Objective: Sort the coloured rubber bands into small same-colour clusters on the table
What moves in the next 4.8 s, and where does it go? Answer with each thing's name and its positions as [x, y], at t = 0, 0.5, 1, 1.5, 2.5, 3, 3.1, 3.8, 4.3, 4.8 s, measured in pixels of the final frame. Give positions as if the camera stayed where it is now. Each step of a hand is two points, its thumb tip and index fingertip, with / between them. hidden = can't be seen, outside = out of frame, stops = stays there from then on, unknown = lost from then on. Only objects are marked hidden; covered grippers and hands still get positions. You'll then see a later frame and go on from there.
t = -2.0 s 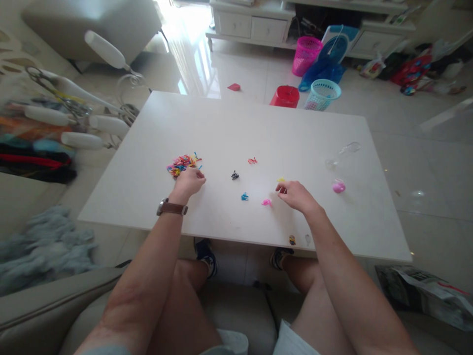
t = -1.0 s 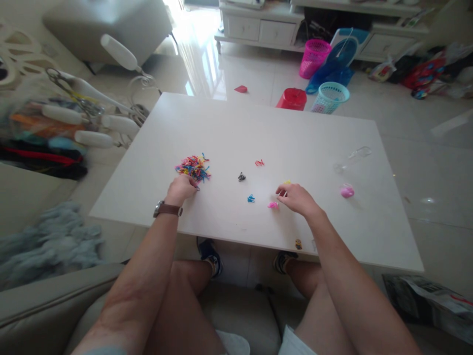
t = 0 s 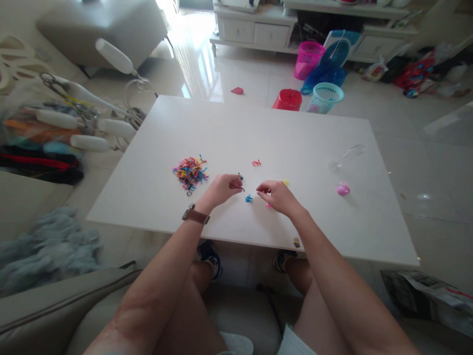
black rubber band: [243, 190] [253, 188] [253, 186] [237, 179] [238, 176] hidden hidden hidden hidden hidden
pink rubber band: [244, 187] [254, 189] [261, 187] [274, 203] [273, 202] hidden hidden hidden hidden hidden
left hand: [242, 191]/[242, 190] [252, 191]/[255, 190] [250, 188]/[251, 188] [234, 181]/[236, 181] [237, 176]/[235, 175] [248, 174]/[250, 172] [248, 176]/[251, 172] [249, 181]/[254, 179] [250, 181]/[256, 178] [232, 167]/[236, 162]
right hand: [259, 193]/[256, 194] [256, 192]/[254, 194] [263, 188]/[261, 191] [275, 204]/[278, 206] [274, 199]/[277, 202] [250, 200]/[249, 202] [234, 206]/[230, 201] [194, 207]/[190, 193] [196, 204]/[193, 193] unknown

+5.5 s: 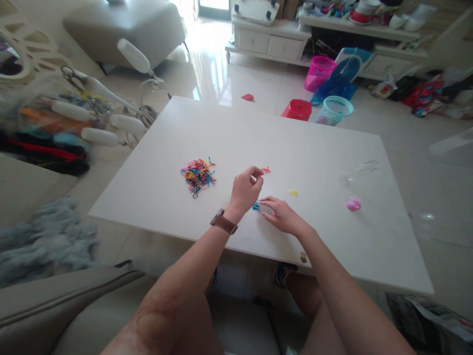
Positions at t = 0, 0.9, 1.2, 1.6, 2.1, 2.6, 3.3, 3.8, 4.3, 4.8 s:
left hand: [259, 179]/[263, 177] [259, 181]/[263, 180] [258, 184]/[261, 182] [254, 188]/[253, 183] [247, 186]/[240, 181] [233, 187]/[223, 182] [229, 187]/[216, 181] stops

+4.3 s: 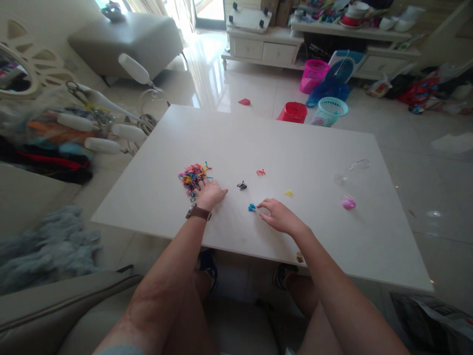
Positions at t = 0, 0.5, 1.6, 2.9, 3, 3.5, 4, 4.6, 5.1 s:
pink rubber band: hidden hidden [213, 220] [213, 220] [214, 220] [217, 220] [270, 205] [281, 211] [278, 214]
left hand: [224, 190]/[215, 185] [225, 187]/[215, 184] [217, 197]/[218, 193] [201, 189]/[202, 185] [201, 190]/[202, 186] [203, 193]/[207, 190] unknown
right hand: [261, 213]/[255, 210] [260, 213]/[255, 210] [262, 214]/[256, 211] [223, 237]/[211, 223] [220, 236]/[209, 223] [222, 230]/[215, 223] [276, 207]/[269, 207] [286, 211]/[280, 210] [283, 212]/[280, 210]

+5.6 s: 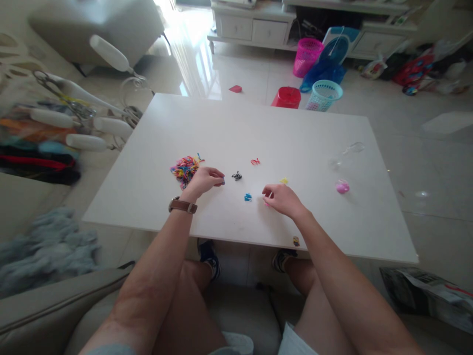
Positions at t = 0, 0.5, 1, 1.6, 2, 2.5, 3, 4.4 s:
blue rubber band: [222, 185] [246, 193] [249, 196] hidden hidden hidden hidden hidden
yellow rubber band: [209, 174] [209, 174] [209, 174] [209, 174] [218, 176] [230, 178] [244, 180] [284, 181]
left hand: [225, 182]/[225, 179] [246, 193]/[245, 192] [248, 194]/[250, 195] [243, 190]/[243, 187] [227, 185]/[217, 181] [228, 183]/[220, 181] [242, 181]/[244, 180] [242, 182]/[244, 177]
right hand: [266, 198]/[262, 197] [257, 199]/[256, 200] [257, 202]/[254, 203] [258, 203]/[254, 204] [258, 203]/[256, 204] [258, 202]/[256, 204] [260, 193]/[257, 194] [285, 185]/[284, 179]

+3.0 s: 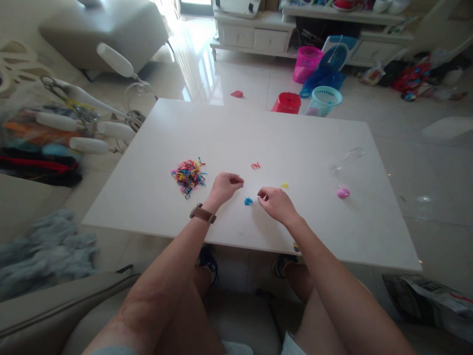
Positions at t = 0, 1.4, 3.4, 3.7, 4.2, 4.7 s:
yellow rubber band: [244, 184] [284, 185] hidden hidden hidden hidden
black rubber band: hidden hidden hidden [194, 171] [217, 174] [237, 176]
left hand: [242, 185]/[244, 184] [243, 186]/[245, 181] [200, 180]/[198, 181] [195, 175]/[196, 173] [218, 176]/[218, 172] [236, 178]/[235, 176]
right hand: [260, 198]/[257, 199] [285, 189]/[284, 184] [281, 191]/[280, 187] [281, 191]/[280, 188] [279, 192]/[278, 188] [272, 193]/[270, 190]

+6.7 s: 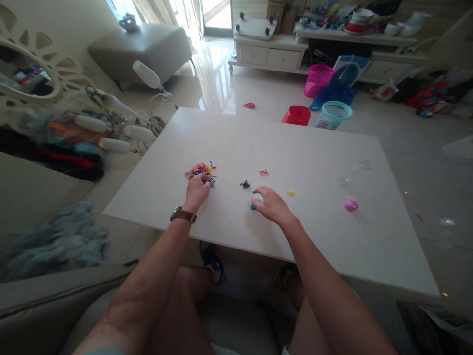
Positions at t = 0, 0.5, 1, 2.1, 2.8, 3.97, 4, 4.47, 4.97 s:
black rubber band: hidden hidden hidden [233, 217] [235, 216] [247, 185] [246, 184] [246, 183] hidden
left hand: [208, 184]/[210, 181] [202, 182]/[204, 177] [200, 181]/[202, 177] [227, 198]/[229, 197] [232, 213]/[234, 211] [246, 185]/[244, 185] stops
right hand: [253, 200]/[251, 195] [211, 207]/[211, 193] [210, 204]/[208, 193] [237, 217]/[232, 218] [261, 202]/[257, 200] [267, 213]/[261, 209] [267, 213]/[262, 209] [274, 210]/[269, 206] [273, 210]/[268, 206]

